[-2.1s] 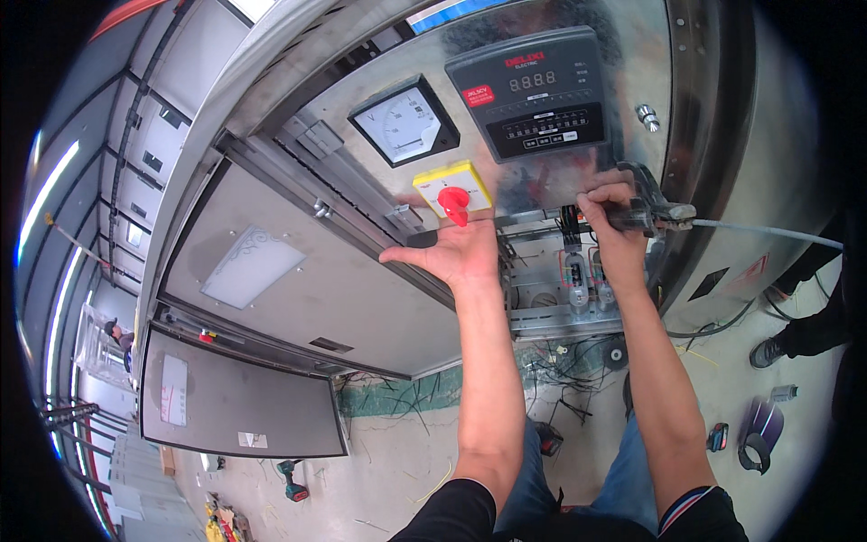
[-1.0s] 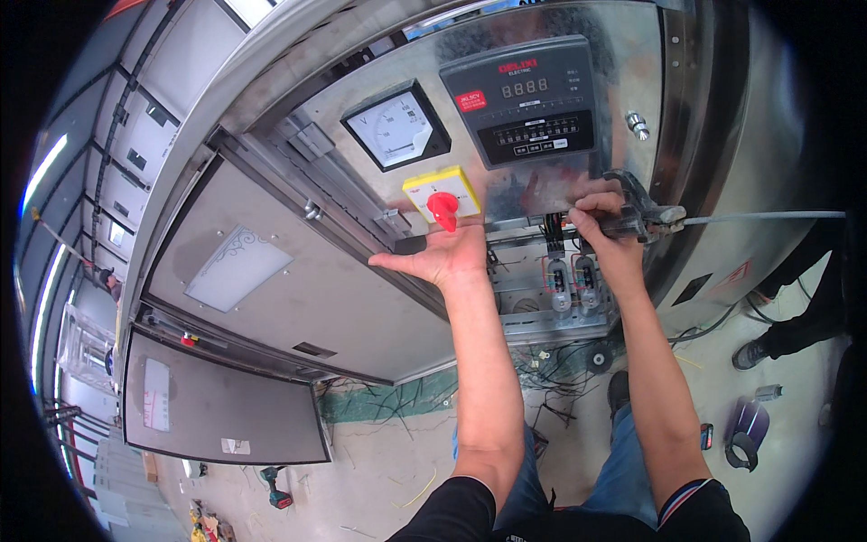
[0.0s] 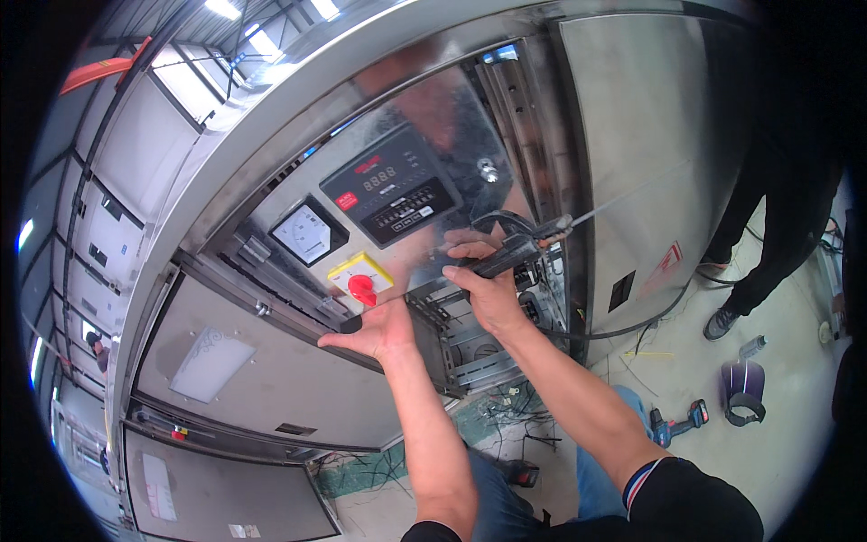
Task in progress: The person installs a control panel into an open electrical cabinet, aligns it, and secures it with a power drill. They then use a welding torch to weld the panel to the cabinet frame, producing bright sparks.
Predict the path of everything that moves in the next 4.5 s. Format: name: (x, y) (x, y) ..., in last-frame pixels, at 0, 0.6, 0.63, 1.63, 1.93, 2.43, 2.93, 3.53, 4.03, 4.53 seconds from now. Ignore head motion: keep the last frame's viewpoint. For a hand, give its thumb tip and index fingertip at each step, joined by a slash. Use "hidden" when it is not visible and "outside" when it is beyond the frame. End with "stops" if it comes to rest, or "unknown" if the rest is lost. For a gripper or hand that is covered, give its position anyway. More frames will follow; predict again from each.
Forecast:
metal control panel with meter, display and red switch: (377, 214) (412, 211) (413, 212) (422, 216) (420, 215) (414, 219) (395, 220) (398, 219) (391, 238) (386, 225)
welding electrode holder with rod: (515, 253) (521, 262) (515, 265) (622, 361) (606, 386) (612, 357) stops
left hand: (316, 347)/(343, 274) (352, 299)/(361, 271) (352, 300)/(360, 272) (350, 301)/(357, 274) (342, 305)/(351, 275) (354, 307)/(359, 278) (361, 308)/(384, 297) (323, 195)/(296, 162) (300, 188)/(285, 178) (296, 176)/(291, 169)
right hand: (448, 278)/(456, 261) (457, 278)/(464, 274) (457, 282)/(462, 276) (606, 354)/(608, 362) (600, 371)/(599, 378) (496, 344)/(485, 319) (442, 282)/(438, 272) (443, 261)/(438, 248) (429, 275)/(414, 262) (423, 255)/(401, 247)

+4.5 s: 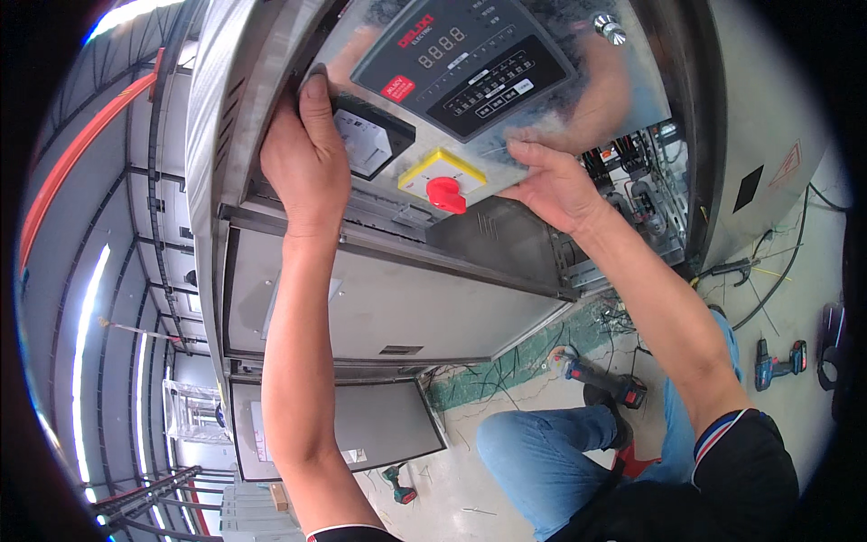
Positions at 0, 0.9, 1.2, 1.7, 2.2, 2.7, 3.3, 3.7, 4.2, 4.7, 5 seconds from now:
metal control panel with meter, display and red switch: (458, 108) (445, 108) (443, 109) (449, 107) (451, 100) (441, 102) stops
left hand: (317, 79)/(317, 77) (213, 186)/(190, 152) (191, 66)/(197, 49) (263, 194)/(183, 148) (260, 193)/(176, 160) (260, 188)/(164, 167) (255, 186)/(161, 167) (257, 184)/(160, 165) (257, 183)/(161, 169) (254, 184)/(156, 174) (255, 187)/(157, 180)
right hand: (514, 140)/(485, 134) (511, 144)/(489, 136) (511, 144)/(490, 133) (512, 147)/(497, 137) (518, 143)/(499, 133) (514, 147)/(497, 132) (512, 145)/(492, 136) (513, 148)/(494, 134) (516, 149)/(497, 136) (515, 149)/(491, 149) (512, 146)/(484, 159)

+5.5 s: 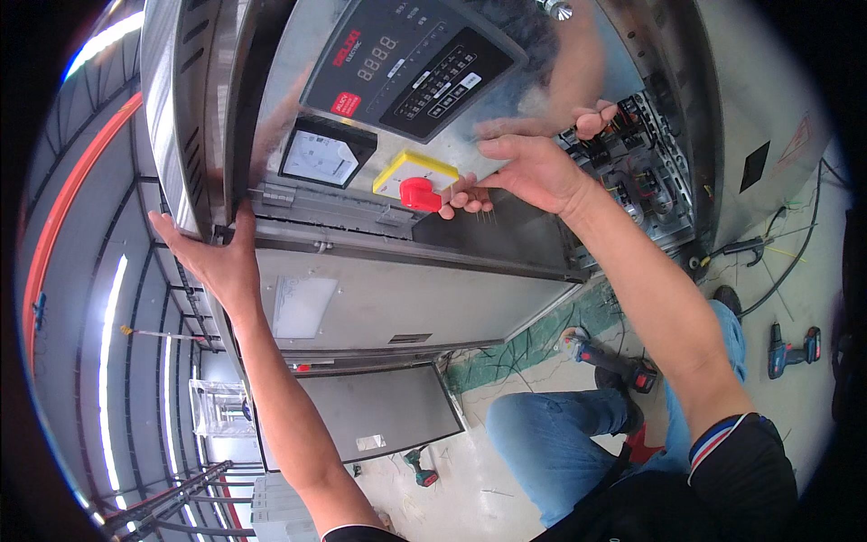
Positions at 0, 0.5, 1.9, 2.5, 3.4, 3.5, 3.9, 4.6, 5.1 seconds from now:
left hand: (245, 202)/(154, 214) (244, 210)/(158, 216) (279, 146)/(263, 135) (268, 136)/(268, 130) (260, 133)/(262, 136) (261, 136)/(257, 138) (288, 163)/(234, 155) (300, 163)/(236, 154) (301, 162)/(235, 153)
right hand: (486, 141)/(485, 154) (488, 147)/(454, 157) (491, 141)/(471, 132) (482, 143)/(471, 131) (415, 255)/(416, 211) (413, 255)/(415, 211) (407, 261)/(411, 205) stops

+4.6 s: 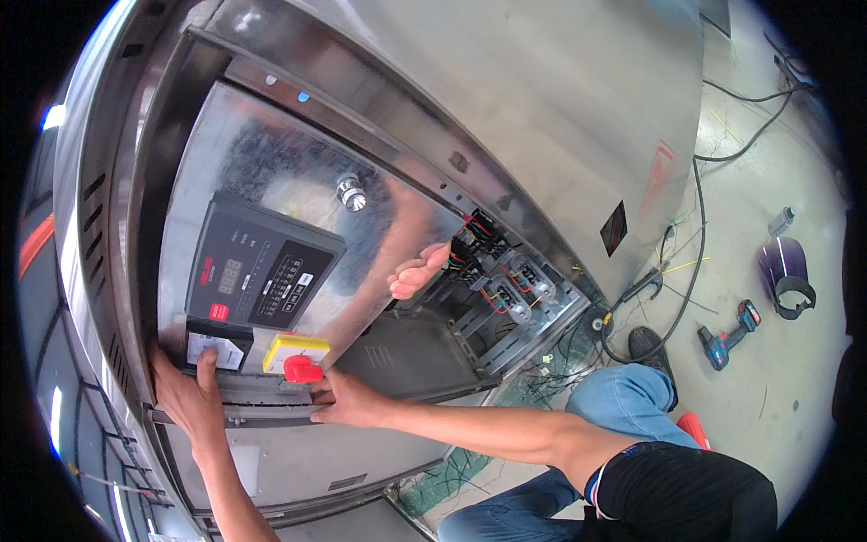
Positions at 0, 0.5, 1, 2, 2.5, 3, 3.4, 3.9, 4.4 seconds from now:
metal control panel with meter, display and red switch: (282, 271) (280, 268) (290, 274) (269, 284) (268, 291) stops
left hand: (202, 346)/(148, 335) (203, 345)/(148, 334) (213, 339)/(156, 330) (189, 340)/(139, 328) (187, 345)/(145, 331) (168, 344)/(161, 341) (163, 344)/(157, 332) (176, 359)/(154, 339) (183, 357)/(149, 337)
right hand: (315, 417)/(307, 368) (313, 416)/(307, 372) (318, 417)/(310, 383) (311, 397)/(307, 393) (314, 399)/(311, 396) (312, 396)/(312, 399) (311, 399)/(302, 383) (311, 392)/(301, 380) (308, 395)/(299, 375)

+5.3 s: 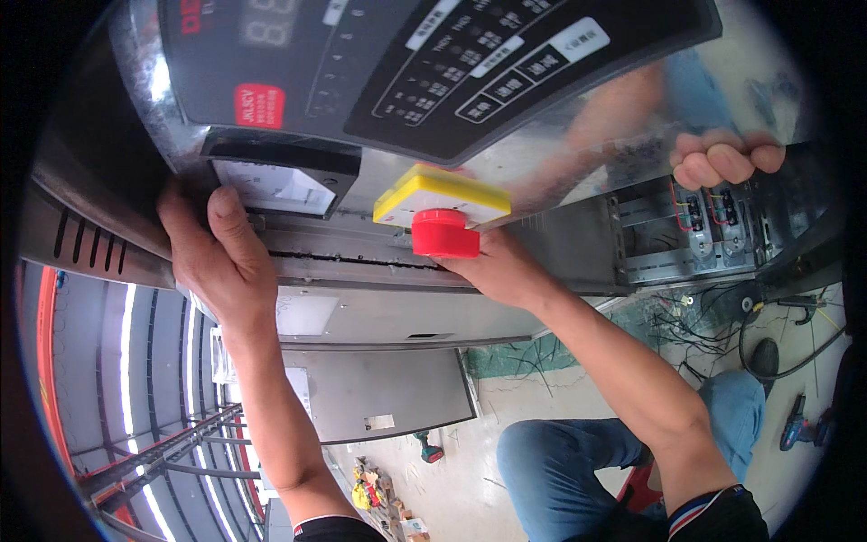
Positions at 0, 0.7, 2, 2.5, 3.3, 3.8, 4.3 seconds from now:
metal control panel with meter, display and red switch: (409, 102) (391, 101) (420, 94) (449, 97) (458, 80) (461, 72) (510, 42)
left hand: (215, 191)/(192, 164) (213, 192)/(184, 161) (213, 190)/(180, 164) (232, 179)/(191, 157) (247, 168)/(196, 152) (313, 306)/(307, 277) (463, 264)/(474, 223)
right hand: (431, 254)/(423, 229) (429, 257)/(421, 222) (429, 292)/(431, 250) (434, 285)/(433, 245) (439, 287)/(436, 263) (461, 271)/(451, 248) (495, 250)/(493, 227)

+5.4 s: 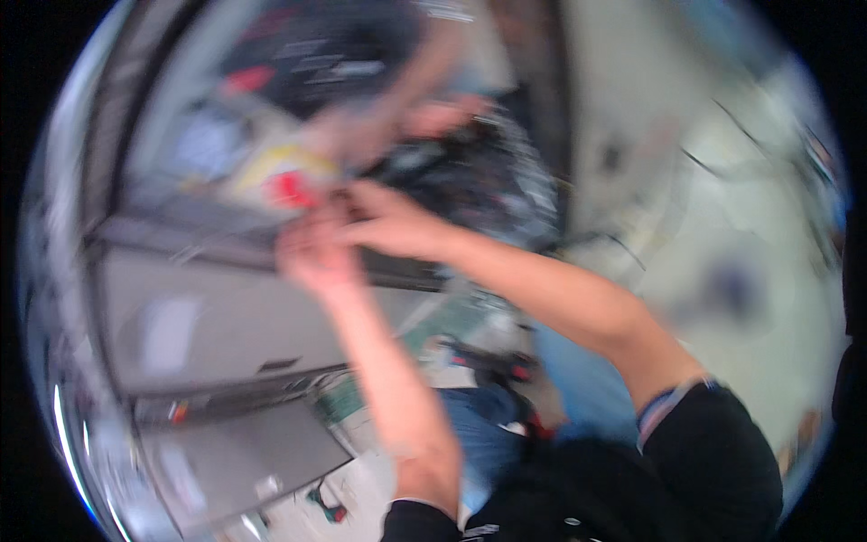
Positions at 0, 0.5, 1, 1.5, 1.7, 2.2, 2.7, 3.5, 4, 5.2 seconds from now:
metal control panel with meter, display and red switch: (305, 95) (255, 129) (225, 140) (308, 111) (330, 92) (334, 89) (324, 96) (330, 95) (329, 96) (320, 100)
welding electrode holder with rod: (608, 244) (608, 244) (607, 243) (648, 245) (728, 247) (657, 474) (470, 376) (451, 328) (448, 327) (471, 362)
left hand: (293, 231)/(295, 198) (259, 228)/(263, 198) (251, 235)/(254, 203) (285, 228)/(282, 190) (301, 207)/(298, 181) (314, 195)/(315, 172) (324, 198)/(311, 176) (345, 192)/(310, 177) stops
right hand: (337, 239)/(326, 200) (641, 307)/(640, 309) (597, 241)/(598, 249) (643, 244)/(640, 240) (730, 227)/(720, 225) (630, 443)/(615, 340) (470, 339)/(461, 343) (454, 301)/(456, 320) (450, 303)/(458, 322) (472, 340)/(459, 329)

